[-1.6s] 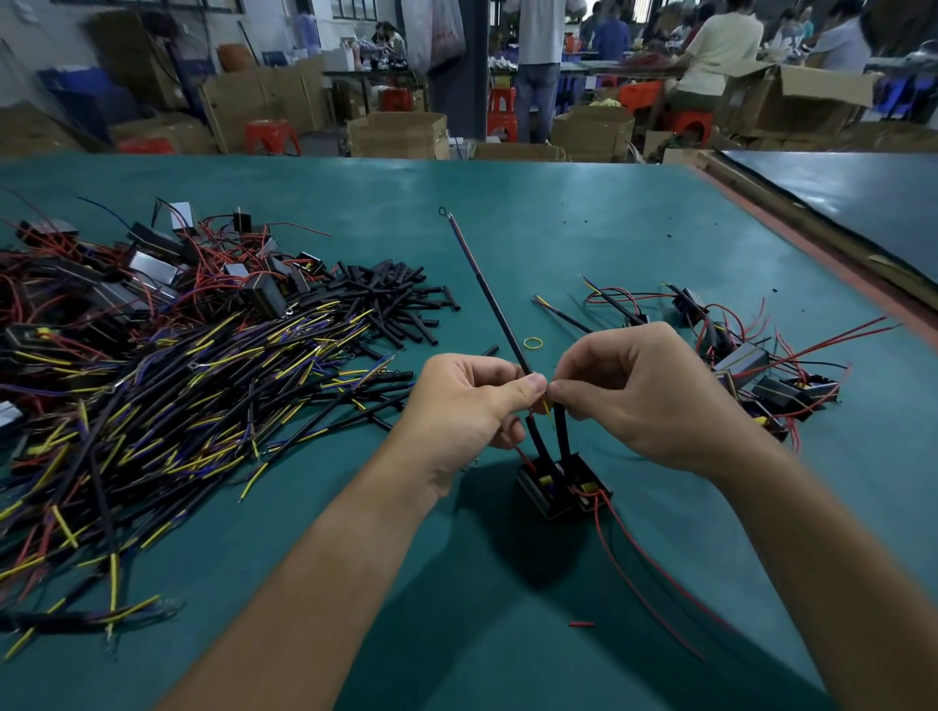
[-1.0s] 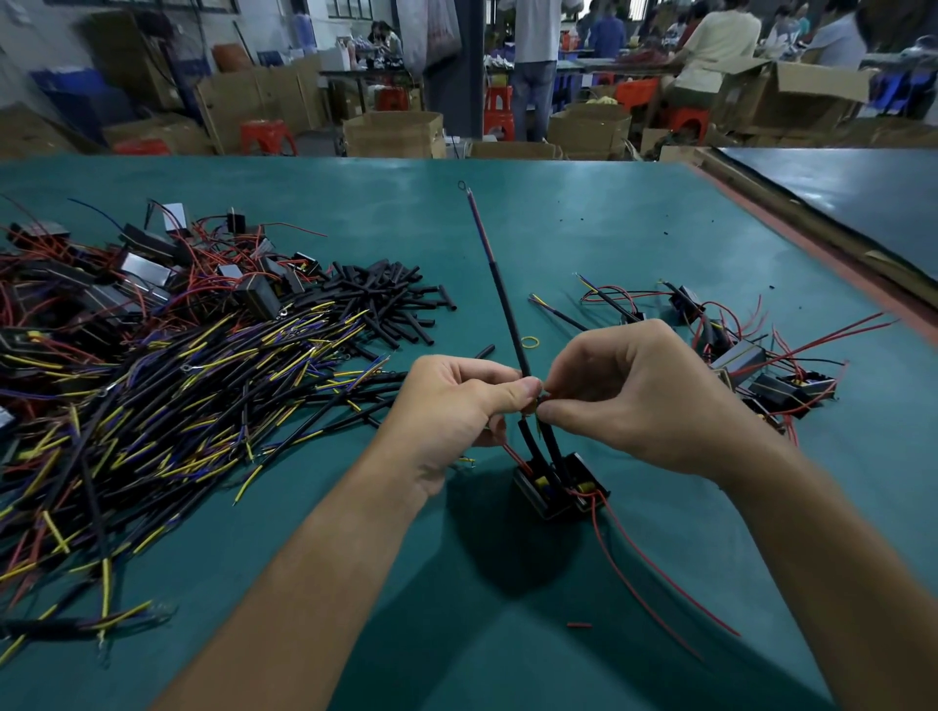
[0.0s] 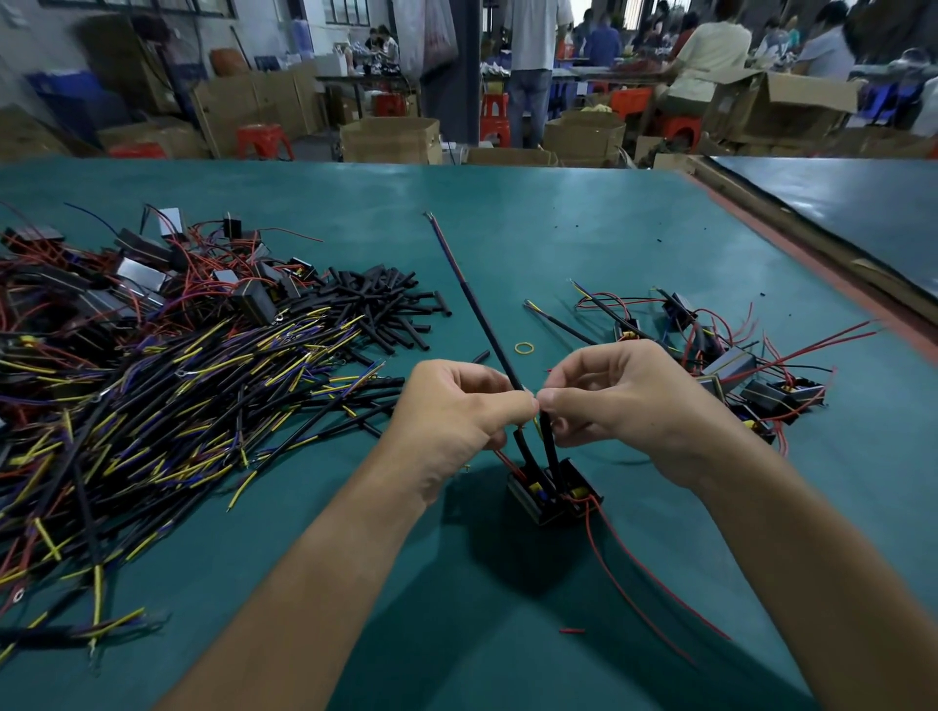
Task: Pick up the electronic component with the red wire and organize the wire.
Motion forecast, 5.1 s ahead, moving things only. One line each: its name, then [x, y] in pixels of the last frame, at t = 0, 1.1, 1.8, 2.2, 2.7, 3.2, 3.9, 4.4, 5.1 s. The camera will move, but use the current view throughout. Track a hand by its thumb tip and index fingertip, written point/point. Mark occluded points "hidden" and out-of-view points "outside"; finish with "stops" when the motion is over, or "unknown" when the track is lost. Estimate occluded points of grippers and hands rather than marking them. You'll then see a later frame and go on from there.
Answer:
black electronic module with red wires and black-sleeved leads: [553, 493] [559, 501] [562, 503] stops
left hand: [538, 403]/[526, 410] [530, 395]/[522, 408] [538, 399]/[536, 407] [537, 408]/[539, 425] [533, 400]/[545, 422] [532, 399]/[537, 424] [539, 397]/[537, 427] [544, 400]/[530, 436] [546, 411]/[540, 434]
right hand: [537, 401]/[547, 408] [525, 420]/[526, 414] [535, 403]/[549, 427] [540, 405]/[549, 435] [536, 406]/[553, 434] [546, 412]/[552, 427] [555, 415]/[555, 410] [551, 413]/[551, 405] [552, 448]/[562, 454]

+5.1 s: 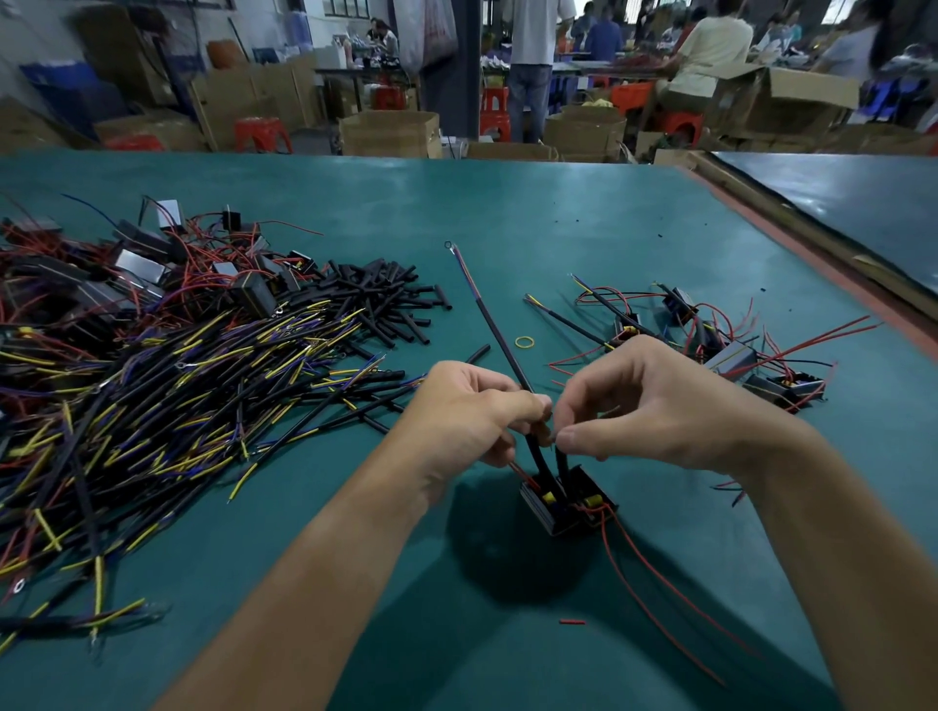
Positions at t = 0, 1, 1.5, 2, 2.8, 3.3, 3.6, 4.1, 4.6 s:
black electronic module with red wires and black-sleeved leads: [566, 501] [586, 504] [591, 506] [592, 514] [588, 515] [582, 508] [581, 512] [578, 510] [574, 504]
left hand: [547, 404]/[541, 427] [549, 405]/[534, 432] [552, 400]/[534, 419] [550, 402]/[532, 429] [570, 418]/[567, 410] [559, 395]/[552, 399] [548, 392]/[556, 403] [557, 395]/[563, 391] [530, 387]/[535, 381]
right hand: [553, 442]/[563, 447] [553, 405]/[554, 413] [548, 406]/[553, 426] [541, 412]/[553, 436] [556, 418]/[565, 436] [551, 422]/[549, 424] [535, 417]/[550, 429] [556, 415]/[575, 413] [532, 393]/[535, 402]

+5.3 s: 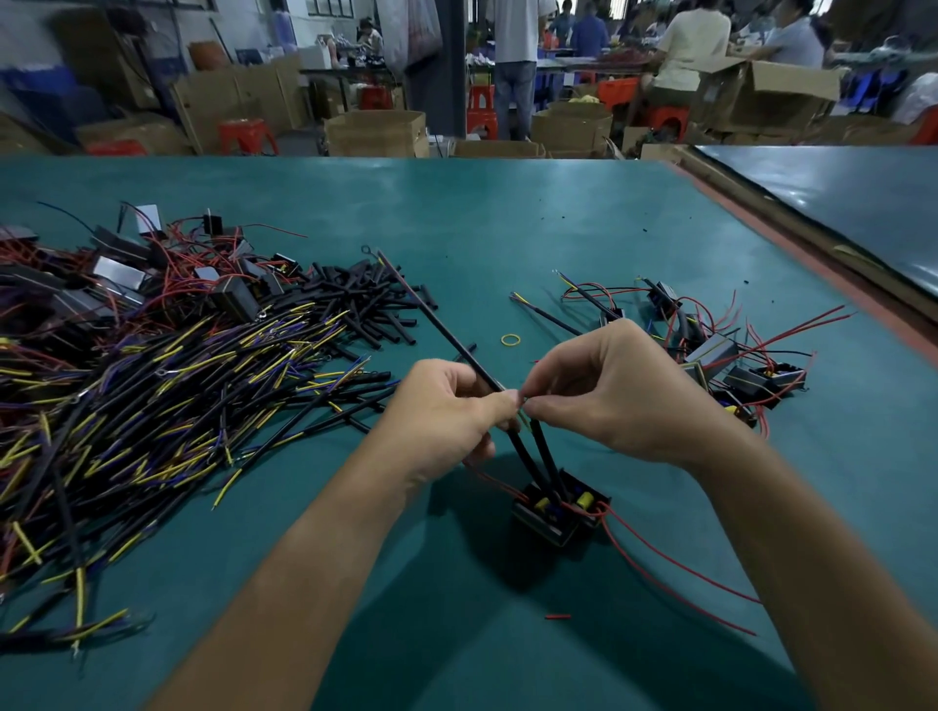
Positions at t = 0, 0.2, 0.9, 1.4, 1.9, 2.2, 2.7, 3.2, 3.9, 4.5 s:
black electronic module with red wires and black-sleeved leads: [561, 507] [562, 509] [573, 519] [573, 516] [575, 520] [576, 522] [589, 526] [602, 535] [635, 552] [551, 487]
left hand: [518, 395]/[513, 412] [521, 397]/[513, 423] [526, 403]/[520, 429] [527, 401]/[520, 427] [538, 408]/[525, 439] [543, 416]/[535, 441] [546, 423]/[539, 445] [555, 431]/[546, 455] [571, 431]/[551, 464] [542, 374]/[536, 384]
right hand: [520, 404]/[524, 408] [522, 408]/[525, 412] [527, 414]/[536, 430] [543, 417]/[539, 418] [532, 426]/[537, 417] [537, 420]/[548, 436] [542, 426]/[549, 431] [559, 433]/[553, 438] [552, 435]/[581, 458] [537, 392]/[544, 416]

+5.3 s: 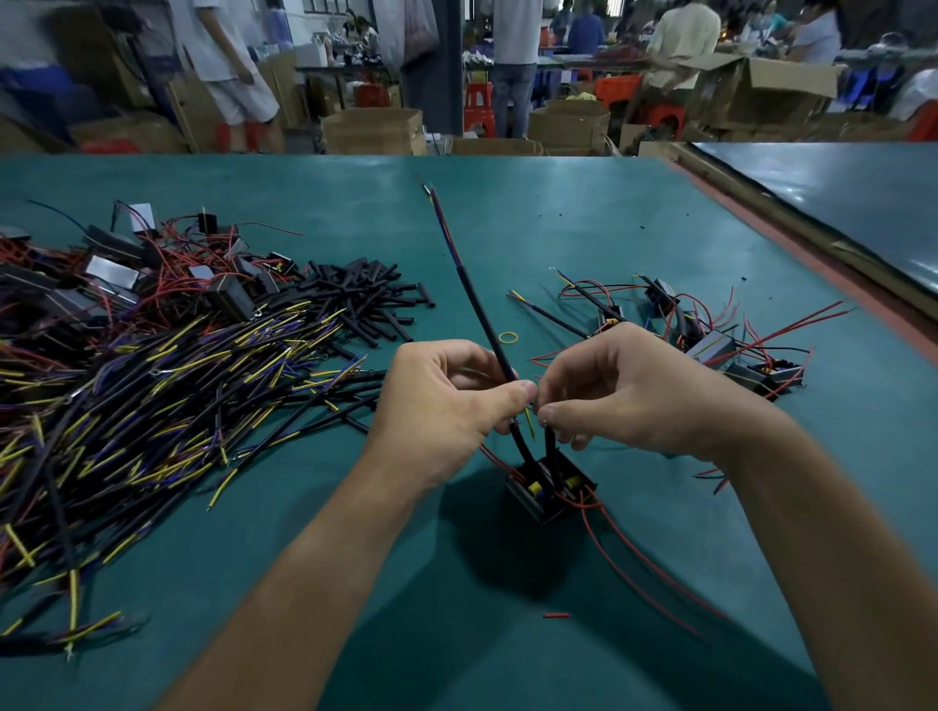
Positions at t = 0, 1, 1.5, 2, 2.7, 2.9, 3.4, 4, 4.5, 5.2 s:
black electronic module with red wires and black-sleeved leads: [550, 485] [565, 489] [567, 488] [565, 481] [568, 484] [569, 484] [567, 483] [569, 483] [571, 483] [565, 477]
left hand: [534, 388]/[517, 390] [534, 394]/[520, 390] [515, 384]/[511, 378] [512, 384]/[510, 384] [519, 387]/[523, 397] [522, 382]/[525, 390] [519, 389]/[520, 403] [536, 423]/[536, 430] [525, 406]/[536, 427] [519, 401]/[531, 417]
right hand: [537, 412]/[543, 424] [540, 400]/[544, 411] [536, 410]/[541, 417] [521, 391]/[529, 403] [526, 394]/[535, 406] [529, 401]/[536, 409] [522, 392]/[529, 406] [525, 395]/[529, 389] [524, 391]/[545, 407] [520, 397]/[538, 412]

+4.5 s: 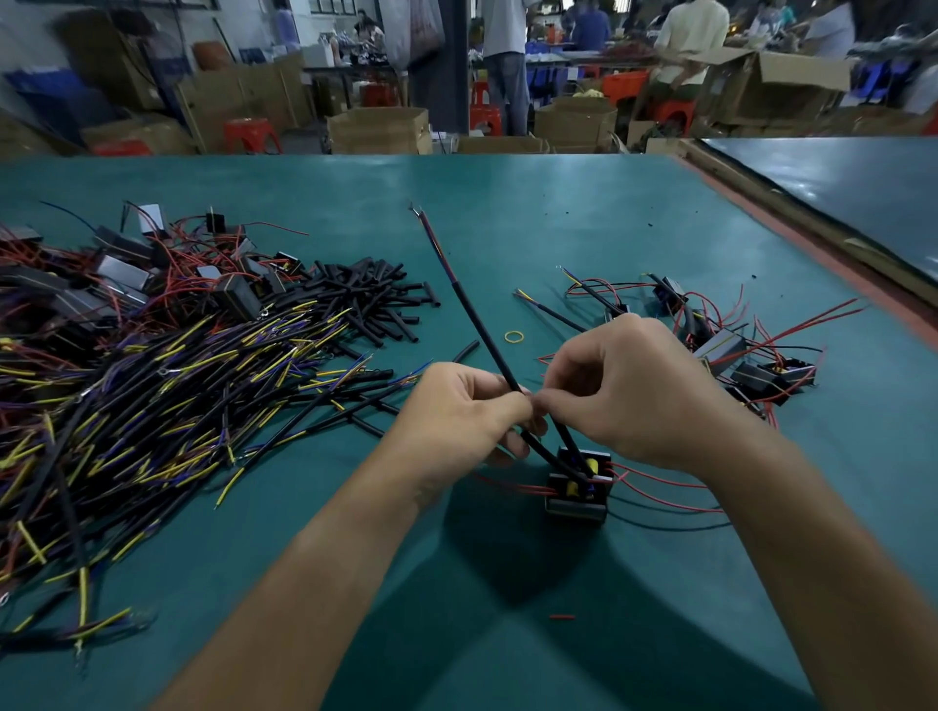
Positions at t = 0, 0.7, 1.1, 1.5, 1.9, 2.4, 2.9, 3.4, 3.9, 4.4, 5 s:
black electronic module with red wires and black-sleeved leads: [579, 484] [573, 478] [573, 479] [572, 482] [572, 485] [584, 503] [583, 496] [575, 497] [574, 496] [581, 502] [561, 501]
left hand: [532, 406]/[543, 427] [526, 401]/[538, 417] [528, 397]/[536, 417] [530, 399]/[535, 424] [519, 400]/[527, 416] [537, 406]/[535, 421] [523, 392]/[528, 410] [539, 386]/[531, 404] [529, 384]/[539, 407] [534, 405]/[539, 413] [515, 380]/[518, 403]
right hand: [531, 391]/[552, 407] [526, 397]/[545, 412] [547, 400]/[546, 414] [524, 426]/[535, 432] [524, 417]/[521, 422] [537, 429]/[536, 446] [533, 409]/[529, 427] [528, 407]/[531, 423] [534, 396]/[542, 408] [530, 394]/[553, 412] [524, 395]/[527, 414]

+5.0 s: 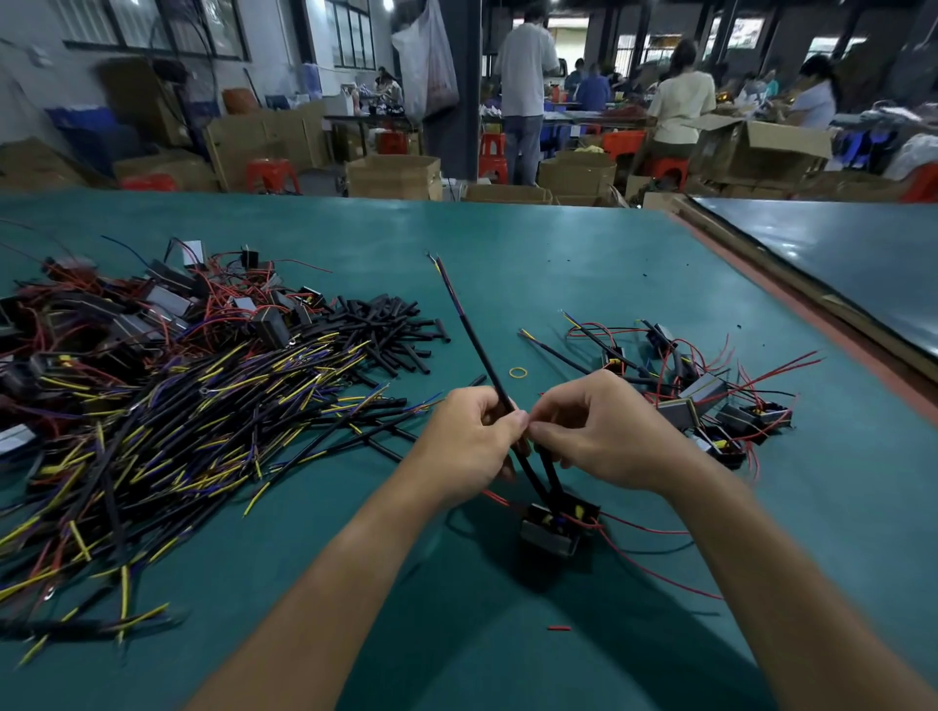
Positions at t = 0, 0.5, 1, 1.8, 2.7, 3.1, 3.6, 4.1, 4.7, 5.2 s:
left hand: [519, 412]/[522, 433] [513, 406]/[517, 423] [517, 412]/[519, 419] [513, 411]/[507, 401] [508, 406]/[499, 394] [508, 399]/[494, 392] [516, 403]/[505, 392] [520, 408]/[511, 402] stops
right hand: [527, 426]/[530, 443] [526, 419]/[539, 444] [522, 446]/[533, 454] [516, 443]/[527, 456] [511, 441]/[531, 458] [509, 438]/[535, 454] [513, 443]/[534, 461] [515, 430]/[529, 441] [535, 452]/[542, 463] [528, 448]/[540, 458]

